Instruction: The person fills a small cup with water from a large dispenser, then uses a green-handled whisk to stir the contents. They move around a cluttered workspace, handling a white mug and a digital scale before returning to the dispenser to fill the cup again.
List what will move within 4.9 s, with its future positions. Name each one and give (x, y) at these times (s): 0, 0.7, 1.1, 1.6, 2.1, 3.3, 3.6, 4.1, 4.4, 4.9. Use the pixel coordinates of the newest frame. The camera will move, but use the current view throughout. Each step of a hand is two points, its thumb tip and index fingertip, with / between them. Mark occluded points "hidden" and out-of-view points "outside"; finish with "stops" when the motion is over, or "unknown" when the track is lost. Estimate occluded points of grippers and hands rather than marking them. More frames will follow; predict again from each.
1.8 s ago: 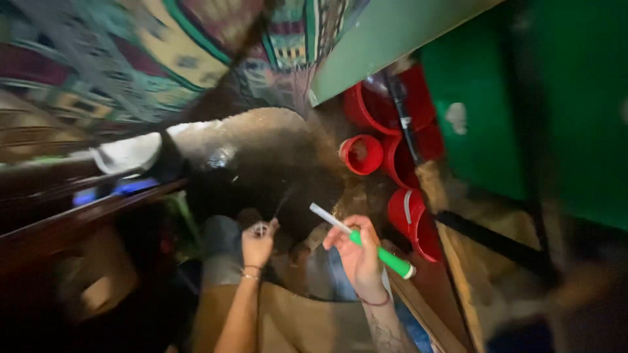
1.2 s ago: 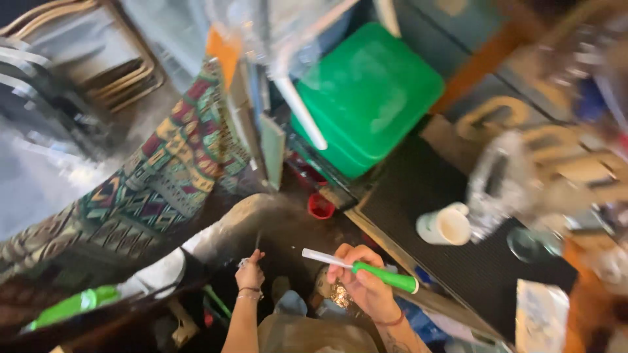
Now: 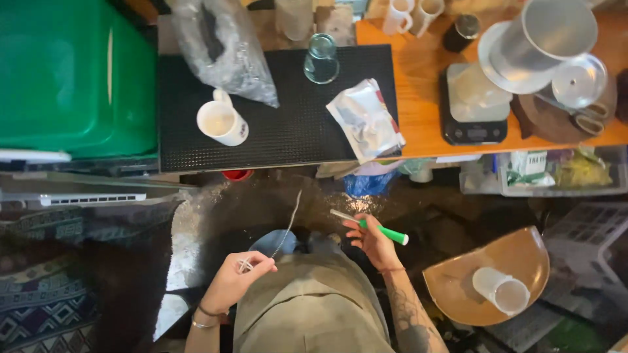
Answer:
green-handled whisk: (373, 227) (309, 226) (260, 225) (248, 236) (237, 243) (248, 256) (249, 254) (244, 252) (251, 245) (248, 238)
white whisk head: (244, 266) (192, 234) (169, 222) (180, 237) (190, 246) (154, 253) (159, 252) (161, 248) (165, 252) (169, 263)
thin metal spring: (289, 224) (245, 228) (186, 208) (168, 219) (161, 227) (122, 232) (124, 235) (134, 228) (135, 223) (180, 196)
left hand: (272, 261)/(275, 274) (225, 235)/(223, 244) (160, 227)/(198, 208) (204, 222)/(213, 222) (214, 232)/(222, 230) (180, 236)/(193, 237) (187, 235)/(201, 234) (188, 233)/(208, 229) (197, 245)/(214, 237) (194, 245)/(201, 233)
right hand: (368, 220)/(356, 219) (282, 226)/(288, 220) (228, 223)/(239, 214) (214, 238)/(222, 228) (203, 242)/(206, 235) (243, 245)/(235, 259) (244, 242)/(237, 256) (232, 238)/(225, 253) (244, 229)/(234, 251) (260, 213)/(245, 232)

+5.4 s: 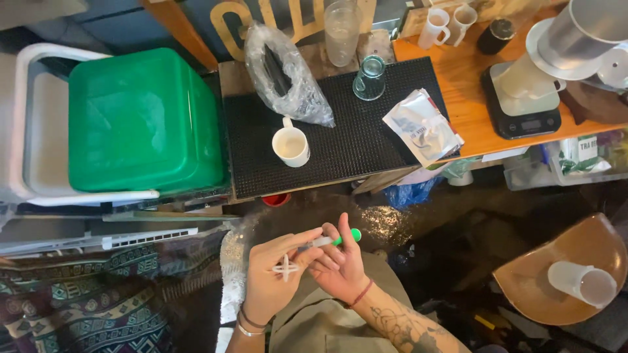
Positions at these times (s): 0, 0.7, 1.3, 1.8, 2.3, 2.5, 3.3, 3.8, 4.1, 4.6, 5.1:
green-handled whisk: (339, 238) (339, 235) (337, 236) (335, 239) (338, 241) (339, 240) (344, 238) (335, 249) (333, 251) (332, 251) (328, 260)
white whisk head: (286, 269) (264, 270) (261, 269) (263, 278) (272, 279) (258, 277) (253, 262) (229, 255) (228, 257) (237, 255) (236, 255)
left hand: (318, 252)/(320, 232) (296, 239)/(299, 234) (294, 243)/(301, 236) (296, 248)/(298, 251) (302, 254)/(304, 234) (287, 248)/(289, 236) (280, 241)/(296, 235) (234, 236)/(271, 217) (238, 236)/(271, 221) (246, 236)/(279, 222) (239, 244)/(277, 245)
right hand: (345, 216)/(335, 239) (342, 213)/(332, 238) (338, 214)/(327, 240) (338, 215)/(330, 242) (344, 217)/(335, 242) (346, 217)/(336, 241) (350, 217)/(337, 241) (342, 230)/(327, 253) (341, 233)/(326, 256) (338, 233)/(324, 257) (331, 245)/(318, 265)

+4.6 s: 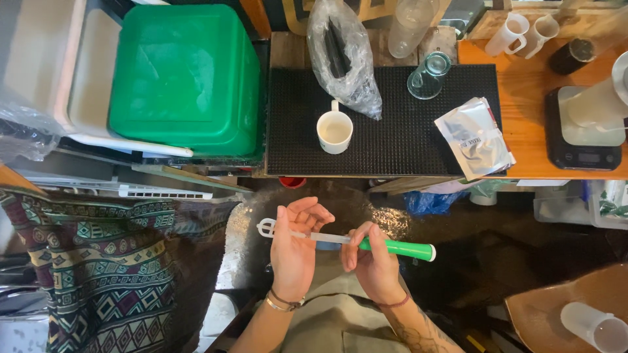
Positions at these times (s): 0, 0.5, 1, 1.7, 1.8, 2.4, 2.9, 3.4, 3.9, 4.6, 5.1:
green-handled whisk: (365, 243) (360, 252) (356, 266) (355, 275) (357, 278) (355, 275) (362, 253) (382, 243) (402, 224) (428, 235) (426, 225)
white whisk head: (268, 227) (268, 227) (266, 233) (275, 230) (278, 232) (277, 242) (288, 236) (296, 252) (327, 260) (356, 284) (349, 274)
left hand: (281, 210)/(315, 203) (273, 216)/(311, 226) (267, 228)/(308, 226) (290, 225)/(323, 254) (303, 227)/(328, 257) (313, 233)/(341, 262) (321, 234)/(342, 214) (326, 246)/(325, 246) (351, 251)/(349, 250) (378, 277)/(368, 280) (372, 268)/(364, 273)
right hand: (374, 226)/(354, 247) (366, 237)/(347, 254) (357, 258)/(339, 270) (358, 277)/(336, 282) (361, 279)/(337, 285) (359, 272)/(339, 287) (379, 240)/(357, 257) (394, 224)/(369, 246) (411, 212)/(391, 229) (447, 195)/(431, 231) (495, 192)/(457, 187)

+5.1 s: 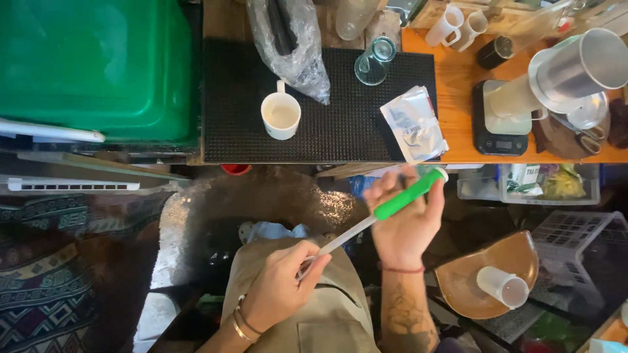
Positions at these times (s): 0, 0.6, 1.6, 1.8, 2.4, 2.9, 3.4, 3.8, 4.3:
green-handled whisk: (377, 215) (396, 126) (277, 88) (284, 84) (291, 86) (437, 73) (455, 78) (448, 73) (439, 94)
white whisk head: (302, 269) (357, 146) hidden hidden hidden (356, 102) (368, 97) (361, 87) (367, 129)
left hand: (325, 260)/(317, 265) (293, 262)/(288, 237) (240, 243)/(243, 224) (235, 234)/(237, 217) (298, 201)/(294, 185) (375, 166)/(376, 158) (379, 114)/(376, 97) (380, 98)/(379, 93) (389, 125)/(385, 120)
right hand: (438, 181)/(405, 176) (416, 106)/(410, 103) (283, 72)/(281, 82) (273, 77)/(274, 80) (281, 85)/(276, 91) (513, 42)/(494, 48) (533, 61)/(515, 66) (528, 56)/(505, 52) (479, 58)/(464, 93)

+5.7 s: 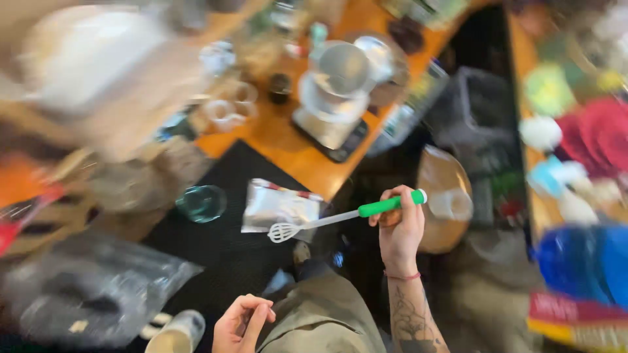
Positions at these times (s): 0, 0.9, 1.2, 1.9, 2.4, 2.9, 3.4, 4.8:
green-handled whisk: (357, 212) (513, 223) (476, 221) (489, 259) (502, 263) (516, 267) (513, 269) (511, 269)
white whisk head: (283, 232) (492, 196) (464, 202) hidden hidden hidden hidden hidden
translucent plastic cup: (450, 205) (450, 205) (450, 205) (470, 237) (496, 252) (498, 252) (496, 252) (492, 250)
left hand: (264, 306)/(271, 308) (437, 231)/(437, 231) (448, 216)/(454, 189) (473, 243)/(488, 224) (501, 260)/(518, 242) (505, 258)/(517, 243) (500, 259)/(515, 241) (495, 258)/(513, 237)
right hand: (406, 191)/(393, 194) (531, 237)/(528, 236) (483, 227)/(483, 227) (549, 257)/(559, 263) (544, 251)/(547, 253) stops

